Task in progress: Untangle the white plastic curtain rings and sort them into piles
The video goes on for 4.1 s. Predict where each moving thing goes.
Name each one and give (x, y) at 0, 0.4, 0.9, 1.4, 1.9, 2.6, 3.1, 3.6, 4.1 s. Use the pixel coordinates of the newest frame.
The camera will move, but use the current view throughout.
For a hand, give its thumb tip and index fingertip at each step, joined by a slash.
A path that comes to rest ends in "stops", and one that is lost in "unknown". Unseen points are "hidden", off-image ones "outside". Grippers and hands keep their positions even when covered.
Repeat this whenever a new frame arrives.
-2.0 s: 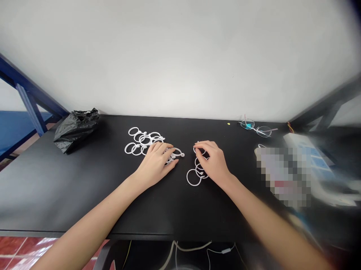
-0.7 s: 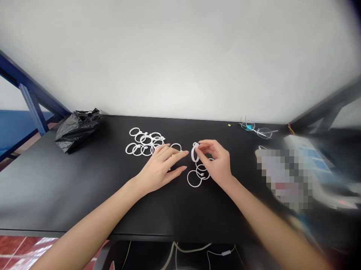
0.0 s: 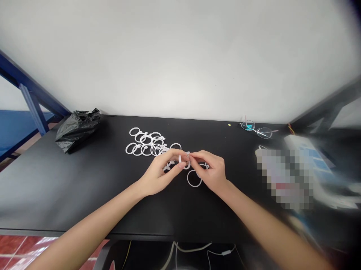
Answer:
white plastic curtain ring: (184, 161) (177, 155) (174, 159) (178, 157) (178, 158) hidden hidden hidden hidden
white plastic curtain ring: (201, 163) (201, 163) (201, 163) (201, 163) (201, 163) (201, 163) (201, 163) (200, 162) (195, 150)
left hand: (184, 163)/(188, 158) (176, 150)/(179, 154) (175, 149)/(179, 150) (184, 167)/(185, 149) (184, 164)/(182, 152) (173, 152)/(169, 144) (170, 151)/(169, 144) (175, 154)/(178, 149) (182, 164)/(188, 158)
right hand: (192, 157)/(188, 159) (191, 159)/(186, 149) (188, 163)/(183, 162) (191, 162)/(188, 162) (190, 163)/(188, 165) (197, 154)/(192, 154) (202, 149)/(199, 149) (203, 157)/(202, 157) (199, 148)/(200, 150)

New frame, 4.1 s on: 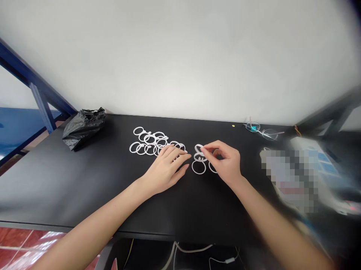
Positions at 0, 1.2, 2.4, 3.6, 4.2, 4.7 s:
white plastic curtain ring: (200, 150) (198, 158) (186, 156) hidden hidden hidden
white plastic curtain ring: (199, 167) (199, 167) (199, 167) (186, 167) (192, 159) (197, 177)
left hand: (186, 164)/(191, 158) (192, 170)/(193, 154) (187, 165)/(189, 149) (168, 146)/(166, 140) (176, 153)/(180, 148) (196, 178)/(191, 174)
right hand: (203, 149)/(204, 150) (203, 154)/(205, 154) (199, 162)/(197, 161) (184, 176)/(184, 174) (191, 163)/(191, 168) (191, 169)/(187, 168)

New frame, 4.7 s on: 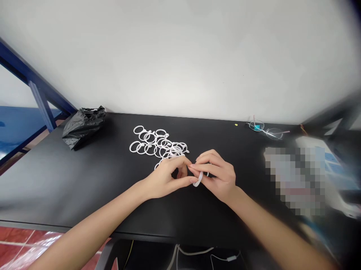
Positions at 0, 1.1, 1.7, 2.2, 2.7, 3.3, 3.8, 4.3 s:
white plastic curtain ring: (198, 178) (194, 170) (185, 158) (179, 167) (178, 168) hidden hidden hidden
white plastic curtain ring: (200, 171) (200, 171) (200, 171) (200, 171) (200, 171) (200, 171) (189, 160) (195, 150)
left hand: (197, 179)/(192, 175) (197, 177)/(190, 169) (182, 150)/(178, 160) (192, 176)/(185, 162) (191, 173)/(185, 165) (171, 144)/(171, 136) (173, 148)/(178, 144) (180, 157)/(186, 154)
right hand: (192, 169)/(188, 169) (193, 165)/(191, 158) (196, 164)/(193, 160) (192, 170)/(188, 168) (193, 171)/(189, 171) (196, 159)/(195, 161) (194, 160)/(193, 160) (203, 156)/(197, 156)

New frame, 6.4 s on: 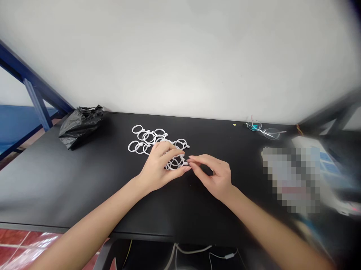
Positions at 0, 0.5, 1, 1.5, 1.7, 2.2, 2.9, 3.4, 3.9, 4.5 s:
white plastic curtain ring: hidden hidden (206, 159) (195, 158) (190, 157) (186, 155) (184, 159) (185, 161) (187, 154) hidden
pile of white curtain rings: (156, 145) (156, 145) (156, 145) (156, 145) (156, 145) (156, 145) (156, 145) (156, 145) (156, 145) (165, 151)
left hand: (188, 165)/(184, 154) (182, 158)/(179, 150) (180, 154)/(180, 150) (188, 163)/(192, 150) (186, 156)/(190, 149) (183, 154)/(188, 146) (188, 168)/(189, 154) (188, 168)/(192, 152) (158, 133)/(157, 124) (161, 141)/(159, 130)
right hand: (194, 164)/(189, 161) (197, 154)/(200, 161) (199, 160)/(198, 152) (195, 165)/(193, 155) (193, 167)/(195, 153) (199, 159)/(194, 157) (199, 160)/(192, 159) (200, 158)/(193, 157) (202, 154)/(196, 152) (168, 170)/(178, 139)

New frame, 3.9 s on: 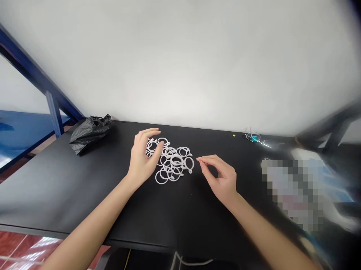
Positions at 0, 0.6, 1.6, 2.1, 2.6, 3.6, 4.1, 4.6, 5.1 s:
pile of white curtain rings: (169, 160) (168, 159) (197, 164) (199, 162) stops
stack of white curtain rings: hidden hidden (166, 193) (165, 190) (168, 161) (169, 175) (174, 169) (164, 168) (169, 174)
white plastic curtain ring: hidden hidden hidden hidden hidden (183, 175) (183, 175) (180, 178) (178, 166)
left hand: (162, 143)/(162, 134) (164, 150)/(162, 139) (185, 158)/(187, 151) (162, 184)/(172, 181) (170, 159)/(177, 161) (168, 169)/(175, 167) (180, 163)/(182, 165) (179, 162)/(175, 156) (181, 167)/(183, 163)
right hand: (203, 163)/(197, 161) (169, 178)/(180, 148) (201, 173)/(200, 160) (202, 169)/(200, 160) (201, 168)/(200, 161) (213, 158)/(210, 158) (199, 169)/(195, 167) (182, 169)/(180, 175) (181, 164)/(178, 165)

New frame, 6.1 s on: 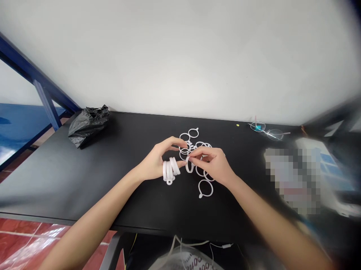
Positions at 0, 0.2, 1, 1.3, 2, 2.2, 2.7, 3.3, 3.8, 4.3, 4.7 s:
stack of white curtain rings: (170, 170) (171, 177) (171, 166) (177, 170) (185, 168) (181, 163) (181, 171) (183, 170) (184, 177) (182, 174) (182, 178)
white plastic curtain ring: (175, 166) (177, 176) hidden hidden hidden hidden hidden hidden hidden hidden hidden
white plastic curtain ring: (190, 164) (190, 164) (176, 153) hidden hidden hidden hidden hidden hidden hidden hidden
left hand: (186, 165)/(187, 149) (188, 173)/(194, 161) (186, 148)/(197, 150) (193, 158)/(202, 153) (184, 169)/(191, 161) (187, 165)/(191, 158) (186, 173)/(190, 168) (187, 170)/(191, 167) (192, 178)/(196, 177) (187, 174)/(190, 168) (190, 178)/(195, 179)
right hand: (189, 160)/(188, 162) (189, 159)/(188, 160) (178, 183)/(179, 166) (173, 187)/(185, 163) (181, 182)/(184, 159) (186, 173)/(188, 155) (180, 179)/(176, 180) (179, 179)/(179, 187) (182, 188)/(183, 200) (181, 176)/(180, 189) (184, 185)/(184, 199)

